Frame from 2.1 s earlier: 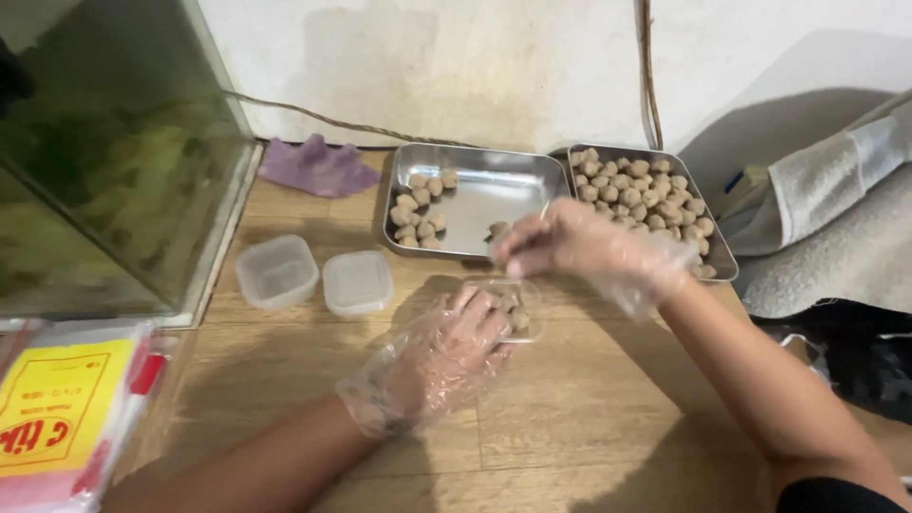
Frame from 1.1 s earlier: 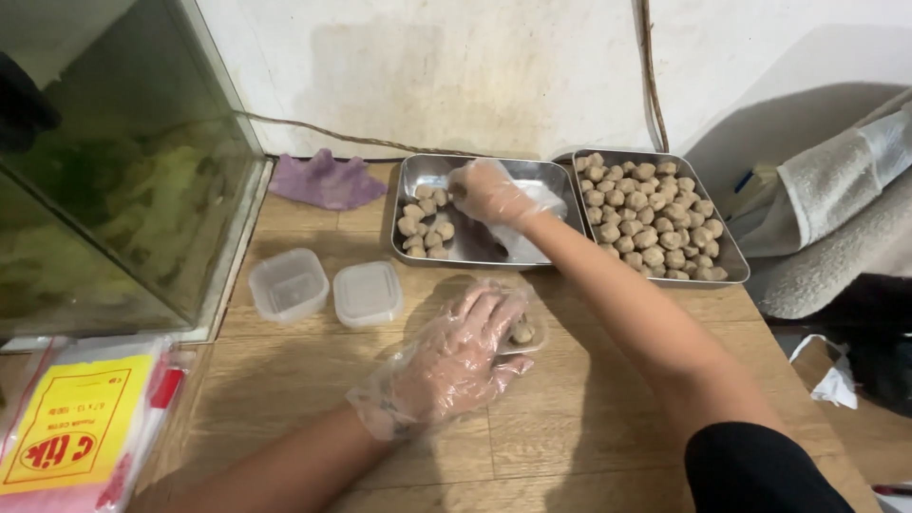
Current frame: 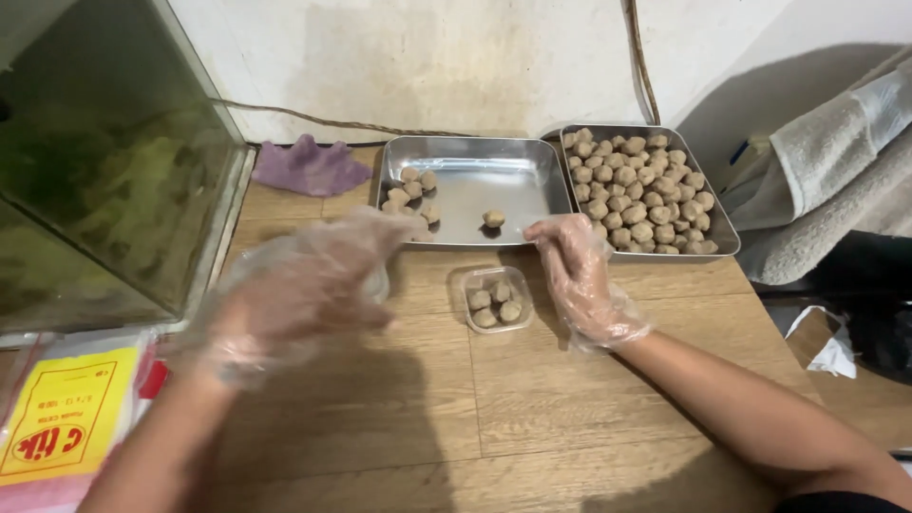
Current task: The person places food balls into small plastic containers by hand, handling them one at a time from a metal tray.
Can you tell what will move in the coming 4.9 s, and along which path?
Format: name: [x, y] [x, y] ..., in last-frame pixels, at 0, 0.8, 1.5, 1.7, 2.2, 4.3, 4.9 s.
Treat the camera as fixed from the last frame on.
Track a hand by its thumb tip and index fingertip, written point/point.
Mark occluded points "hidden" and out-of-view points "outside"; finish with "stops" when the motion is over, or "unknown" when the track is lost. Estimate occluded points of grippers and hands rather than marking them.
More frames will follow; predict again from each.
small clear plastic container: [496, 299] [496, 299] [501, 306] [498, 305] [634, 369] hidden hidden
square translucent plastic lid: [351, 273] [364, 267] [491, 291] [495, 294] [635, 362] hidden hidden
small clear plastic container: [269, 273] [269, 273] [269, 273] [269, 273] [269, 273] [494, 281] [498, 308]
left hand: [405, 321]/[415, 255] [353, 315]/[367, 251] [504, 327]/[490, 262] [490, 300]/[471, 279] [519, 355]/[539, 334] [462, 336]/[504, 320] [504, 356]/[498, 338]
right hand: [548, 240]/[528, 239] [531, 242]/[517, 239] [499, 291]/[501, 271] [507, 290]/[507, 267] [461, 143]/[462, 142] [528, 195]/[520, 190] [424, 176]/[393, 176]

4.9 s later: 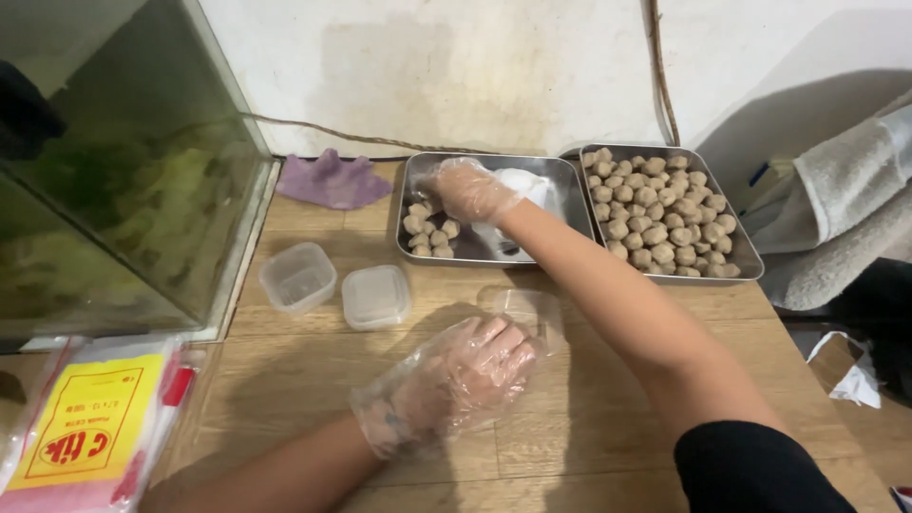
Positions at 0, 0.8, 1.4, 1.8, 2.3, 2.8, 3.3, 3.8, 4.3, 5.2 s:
small clear plastic container: [523, 322] [516, 313] [503, 315] [510, 312] [514, 309] [518, 312] [514, 311] [520, 312] stops
brown food ball: [511, 232] [511, 232] [511, 232] [511, 232] [511, 232] [510, 224] [527, 300] [529, 309] stops
brown food ball: [443, 194] [512, 302] hidden hidden hidden hidden hidden hidden hidden hidden
brown food ball: hidden [481, 209] [481, 209] [481, 209] [481, 209] [481, 209] [481, 209] [488, 208] [520, 302] [510, 303]
brown food ball: hidden [442, 228] [456, 188] [462, 176] [539, 314] [525, 326] stops
left hand: [530, 370]/[523, 352] [519, 344]/[507, 342] [520, 356]/[509, 350] [520, 347]/[508, 337] [521, 353]/[510, 341] [530, 358]/[515, 295] [516, 352]/[506, 309] [525, 358]/[502, 308] [509, 356]/[491, 316] [374, 323]/[373, 278]
right hand: [448, 188]/[417, 188] [501, 331]/[485, 316] [447, 203]/[444, 195] [459, 188]/[449, 184] [543, 311]/[532, 306] [501, 237]/[496, 225] [521, 283]/[510, 283] [479, 218]/[478, 212] [520, 314]/[516, 305] [536, 276]/[531, 275]

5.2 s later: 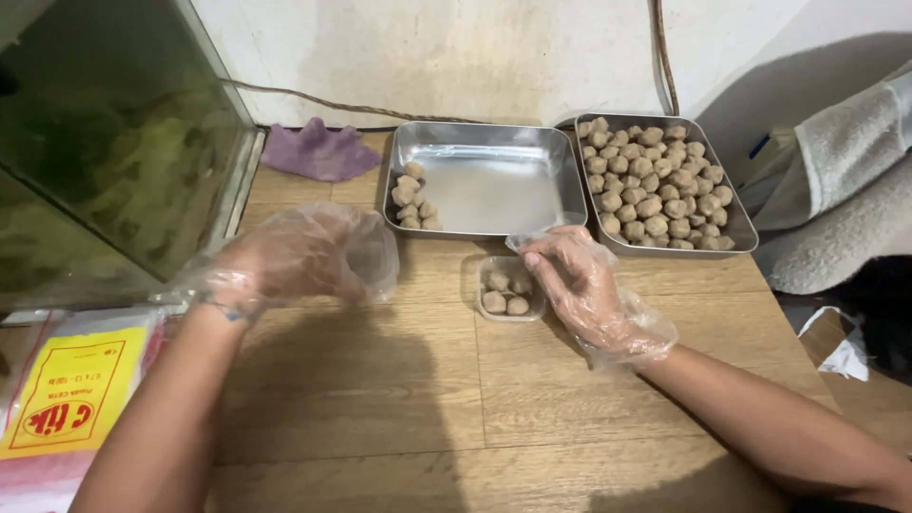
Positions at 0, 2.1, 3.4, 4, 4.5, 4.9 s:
square translucent plastic lid: [369, 259] [623, 370] hidden hidden hidden hidden
small clear plastic container: hidden [285, 247] [294, 204] [524, 324] stops
left hand: [360, 301]/[360, 254] [285, 261]/[280, 277] [242, 270]/[318, 236] [506, 356]/[540, 338] [523, 366]/[523, 348] [523, 362]/[519, 349]
right hand: [524, 253]/[519, 252] [382, 165]/[387, 169] [537, 226]/[534, 229] [569, 247]/[561, 234] [413, 206]/[411, 191] [426, 178]/[428, 188]

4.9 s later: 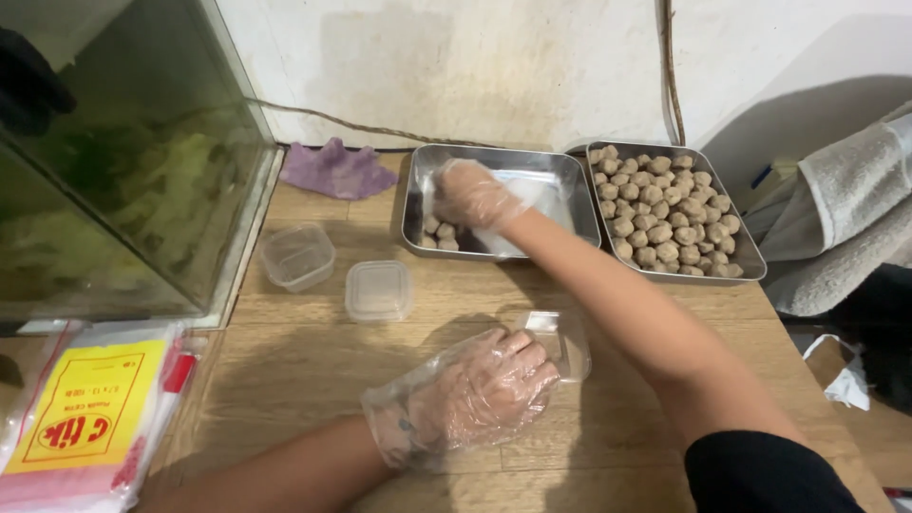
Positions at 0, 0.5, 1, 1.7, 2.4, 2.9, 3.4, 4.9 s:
small clear plastic container: [551, 346] [552, 345] [542, 340] [544, 342] [535, 342] [540, 340] [542, 334] [531, 343]
brown food ball: [447, 204] [550, 232] [542, 330] [542, 330] [542, 330] [542, 330] hidden hidden
brown food ball: hidden [465, 183] [465, 183] [479, 200] [520, 310] [520, 339] hidden hidden
brown food ball: hidden [487, 239] [487, 239] [487, 239] [487, 239] [491, 225] [552, 338] hidden
brown food ball: hidden [431, 219] [431, 219] [431, 219] [431, 219] [431, 219] [431, 219] [528, 352]
left hand: [548, 384]/[543, 371] [547, 376]/[542, 366] [556, 386]/[549, 357] [514, 337]/[511, 308] [515, 330]/[511, 307] [524, 333]/[507, 301] [521, 336]/[516, 302] [497, 324]/[503, 300]
right hand: [447, 199]/[448, 209] [546, 268]/[525, 255] [531, 271]/[517, 274] [470, 216]/[475, 207] [522, 296]/[510, 292] [476, 243]/[482, 233] [584, 322]/[566, 330] [523, 369]/[518, 365]

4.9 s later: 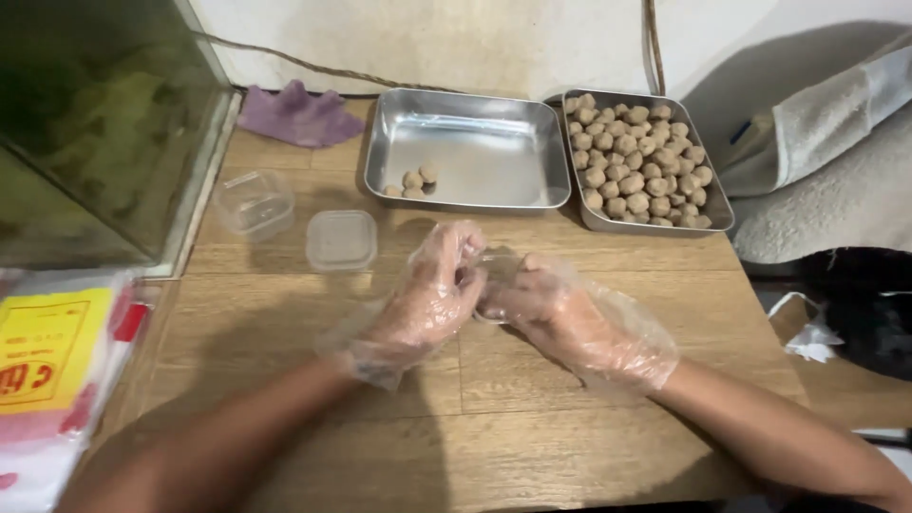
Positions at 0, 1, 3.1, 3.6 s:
square translucent plastic lid: [341, 238] [402, 254] hidden hidden
square translucent plastic lid: hidden hidden [391, 276] [366, 264]
left hand: [462, 269]/[467, 243] [425, 320]/[415, 221] [418, 307]/[449, 269] [243, 239]/[282, 204]
right hand: [489, 313]/[484, 310] [532, 231]/[527, 235] [468, 83]/[464, 103] [507, 156]/[506, 169]

